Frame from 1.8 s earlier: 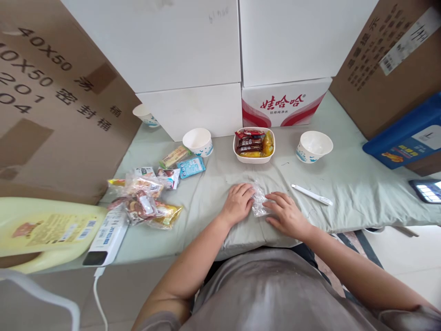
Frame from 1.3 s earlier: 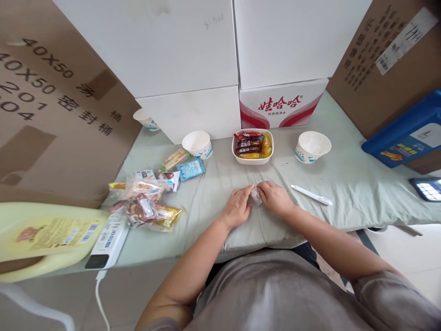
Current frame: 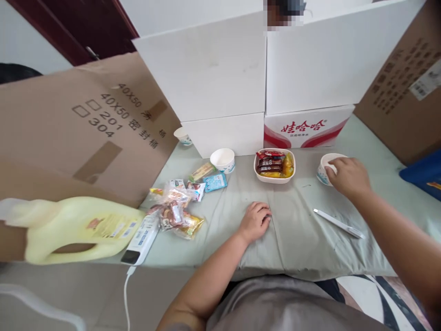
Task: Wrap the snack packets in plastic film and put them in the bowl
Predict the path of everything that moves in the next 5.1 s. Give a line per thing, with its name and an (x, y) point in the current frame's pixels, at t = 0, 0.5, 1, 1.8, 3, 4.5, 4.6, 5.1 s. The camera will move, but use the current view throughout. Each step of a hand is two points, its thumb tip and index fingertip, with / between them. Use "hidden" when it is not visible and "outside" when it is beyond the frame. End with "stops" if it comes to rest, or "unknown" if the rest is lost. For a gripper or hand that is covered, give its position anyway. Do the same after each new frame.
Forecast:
blue snack packet: (215, 182) (218, 179) (280, 213) (284, 213) (272, 221) (270, 213) stops
clear plastic film: (215, 182) (218, 179) (277, 210) (283, 212) (266, 224) (261, 209) stops
white utility knife: (338, 223) (338, 223) (332, 218) (336, 216) (345, 206) stops
left hand: (269, 218)/(273, 216) (219, 179)/(219, 171) (278, 224)/(279, 221) (278, 229)/(277, 212) (269, 251)/(271, 251) (267, 222)/(270, 206) (268, 222)/(270, 205) (269, 216)/(274, 205)
right hand: (326, 167)/(328, 166) (336, 226)/(331, 217) (335, 224)/(331, 217) (346, 223)/(341, 219) (292, 244)/(286, 239) (280, 221)/(276, 207) (278, 223)/(276, 206) (280, 222)/(279, 202)

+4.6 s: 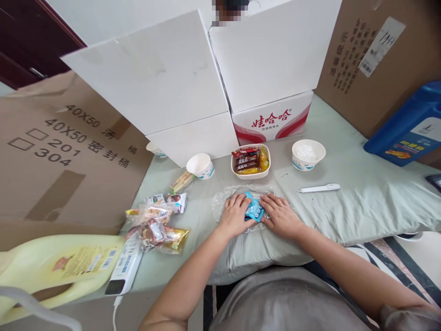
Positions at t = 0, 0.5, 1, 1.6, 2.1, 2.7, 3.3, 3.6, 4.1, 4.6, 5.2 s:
blue snack packet: (254, 209) (255, 207) (249, 210) (218, 166) (234, 160) stops
clear plastic film: (244, 208) (245, 207) (244, 207) (241, 211) (243, 213) (248, 216) (259, 228) (260, 225) (257, 228) (256, 216) (255, 214)
left hand: (253, 219)/(252, 201) (252, 213)/(255, 201) (245, 216)/(253, 205) (220, 165)/(210, 152) (240, 151)/(230, 148) (252, 189)/(254, 184) (256, 230)/(254, 208) (245, 241)/(241, 215) (228, 254)/(230, 257) (232, 230)/(233, 233) (225, 221)/(226, 223)
right hand: (261, 218)/(258, 202) (263, 217)/(260, 197) (265, 216)/(260, 198) (264, 216)/(259, 203) (264, 217)/(259, 203) (263, 217)/(258, 203) (265, 215)/(262, 200) (275, 209)/(276, 190) (302, 245)/(294, 244) (279, 198)/(275, 200) (282, 196)/(279, 194)

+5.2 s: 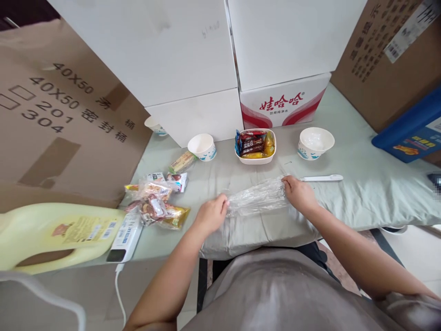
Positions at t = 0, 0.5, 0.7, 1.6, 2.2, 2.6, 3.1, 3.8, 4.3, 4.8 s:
clear plastic film: (256, 198) (253, 195) (255, 195) (257, 193) (261, 194) (258, 196) (257, 194) (257, 192) (258, 197) (270, 219)
left hand: (226, 202)/(227, 204) (220, 189)/(215, 188) (222, 192)/(217, 190) (224, 191)/(225, 189) (255, 208)/(256, 191) (235, 215)/(234, 200) (222, 199)/(223, 198) (226, 187)/(226, 184) (246, 211)/(247, 199) (271, 228)/(276, 224)
right hand: (285, 182)/(281, 181) (286, 183)/(286, 183) (287, 182)/(287, 183) (288, 180)/(287, 177) (277, 192)/(276, 181) (288, 215)/(285, 194) (298, 194)/(294, 193) (289, 185)/(290, 181) (290, 226)/(285, 204) (291, 252)/(279, 259)

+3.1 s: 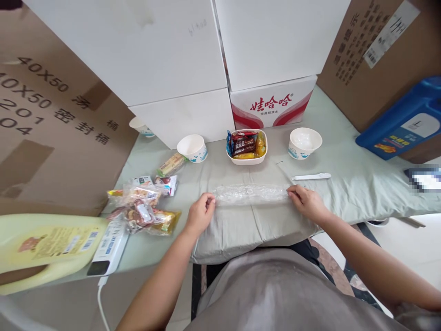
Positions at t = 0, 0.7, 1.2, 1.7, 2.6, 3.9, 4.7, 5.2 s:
clear plastic film: (249, 195) (250, 193) (251, 198) (263, 219) (260, 202) (256, 197) (297, 136) hidden
left hand: (214, 202)/(215, 200) (218, 189)/(218, 186) (239, 212)/(240, 200) (264, 229)/(269, 224) (258, 206)/(256, 207) (252, 203)/(257, 199) (250, 200)/(253, 200) (241, 199)/(244, 196)
right hand: (290, 193)/(286, 193) (281, 184)/(282, 181) (283, 225)/(277, 204) (284, 252)/(272, 259) (250, 189)/(250, 184) (256, 190)/(257, 191) (298, 138)/(297, 138) (292, 175)/(291, 172)

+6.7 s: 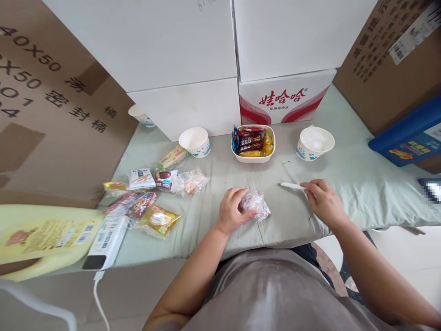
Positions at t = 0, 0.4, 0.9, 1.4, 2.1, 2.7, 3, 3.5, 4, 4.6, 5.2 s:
brown snack packet: (254, 205) (253, 210) (252, 202) (252, 202) (237, 185) (259, 137) (254, 137) stops
clear plastic film: (256, 205) (251, 208) (244, 203) (248, 218) (243, 221) (247, 213) (248, 217) (254, 213) (258, 210) (251, 198) (257, 196)
white utility knife: (296, 187) (311, 190) stops
left hand: (254, 207)/(248, 194) (240, 198)/(241, 198) (232, 214)/(234, 205) (250, 248)/(251, 249) (235, 187)/(235, 179) (255, 148)/(257, 134) (260, 197)/(261, 196) (248, 208)/(247, 187) (234, 254)/(237, 244) (217, 196)/(216, 192) (246, 206)/(249, 194)
right hand: (307, 190)/(300, 186) (263, 217)/(261, 205) (282, 206)/(274, 197) (293, 214)/(282, 216) (268, 221)/(269, 193) (267, 218)/(267, 198) (272, 219)/(271, 200) (264, 202)/(269, 179) (297, 239)/(288, 224) (289, 187)/(283, 186) (282, 183)/(282, 178)

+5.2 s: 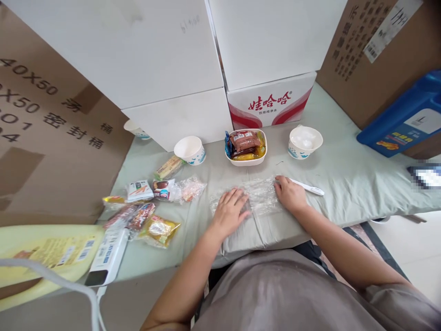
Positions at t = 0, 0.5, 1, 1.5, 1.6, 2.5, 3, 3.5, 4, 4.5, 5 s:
clear plastic film: (254, 198) (249, 199) (250, 201) (248, 198) (249, 197) (263, 214) (260, 203) (258, 202) (259, 201) (262, 206) (254, 198)
left hand: (243, 208)/(245, 196) (237, 214)/(235, 195) (216, 223)/(221, 221) (215, 199)/(214, 198) (215, 198)/(211, 195) (268, 235)/(275, 223) (256, 231)/(248, 203) (254, 206)/(257, 203) (254, 200)/(258, 198) (257, 205)/(261, 199) (247, 199)/(252, 185)
right hand: (277, 183)/(276, 178) (262, 210)/(259, 189) (291, 210)/(286, 209) (280, 186)/(280, 186) (280, 186)/(281, 184) (296, 244)/(284, 240) (264, 196)/(259, 189) (256, 193)/(254, 183) (264, 215)/(261, 204) (265, 225)/(260, 225) (253, 191)/(255, 191)

